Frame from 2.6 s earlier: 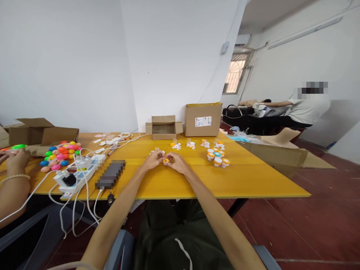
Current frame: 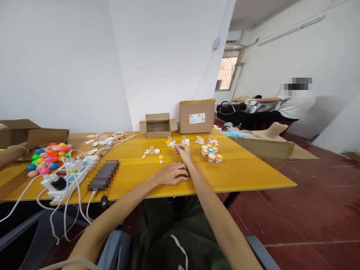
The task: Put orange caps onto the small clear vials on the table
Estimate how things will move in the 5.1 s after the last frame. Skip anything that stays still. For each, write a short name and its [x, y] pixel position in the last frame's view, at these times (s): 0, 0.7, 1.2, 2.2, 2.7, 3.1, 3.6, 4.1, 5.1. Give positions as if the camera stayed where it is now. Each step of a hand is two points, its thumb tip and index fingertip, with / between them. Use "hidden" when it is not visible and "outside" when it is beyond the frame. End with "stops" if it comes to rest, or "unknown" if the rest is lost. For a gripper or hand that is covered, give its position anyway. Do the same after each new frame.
left hand: [187, 179]/[189, 180] [184, 177]/[186, 178] [163, 157]/[166, 156] [158, 158]/[161, 157] [160, 158]/[162, 157] stops
right hand: [173, 144]/[173, 147] [173, 144]/[173, 148] [166, 154]/[164, 155] [163, 158]/[158, 156] stops

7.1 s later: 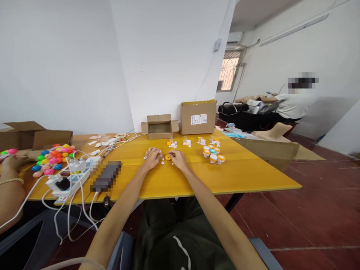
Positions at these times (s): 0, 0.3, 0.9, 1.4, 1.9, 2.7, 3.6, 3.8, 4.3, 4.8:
orange cap with white insert: [168, 157] [166, 157] [162, 159] [162, 161] [163, 161] stops
left hand: [161, 156]/[161, 157] [162, 153]/[163, 155] [165, 163]/[163, 160] [163, 164]/[163, 162] [163, 164]/[163, 161] stops
right hand: [169, 156]/[165, 156] [166, 155]/[164, 155] [162, 159]/[161, 158] [168, 156]/[166, 157] [168, 164]/[171, 164] [168, 162]/[169, 161] [162, 166]/[164, 163] [162, 166]/[164, 163] [162, 166]/[165, 163] [168, 162]/[168, 161]

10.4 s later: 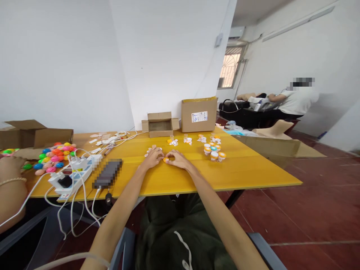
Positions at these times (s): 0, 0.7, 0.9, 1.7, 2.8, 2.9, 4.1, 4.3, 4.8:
left hand: [163, 157]/[164, 159] [163, 153]/[163, 157] [164, 155]/[165, 158] [163, 159]/[166, 161] [163, 159]/[165, 162] [163, 159]/[165, 162] [163, 159]/[165, 161] [163, 159]/[165, 162] [156, 157]/[159, 157]

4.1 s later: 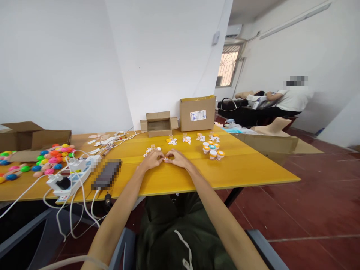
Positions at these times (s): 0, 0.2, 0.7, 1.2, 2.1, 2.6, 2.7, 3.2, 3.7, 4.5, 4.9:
left hand: [162, 159]/[164, 161] [162, 159]/[164, 161] [155, 157]/[158, 156] [155, 157]/[158, 159] [164, 155]/[164, 158] [165, 157]/[166, 159] stops

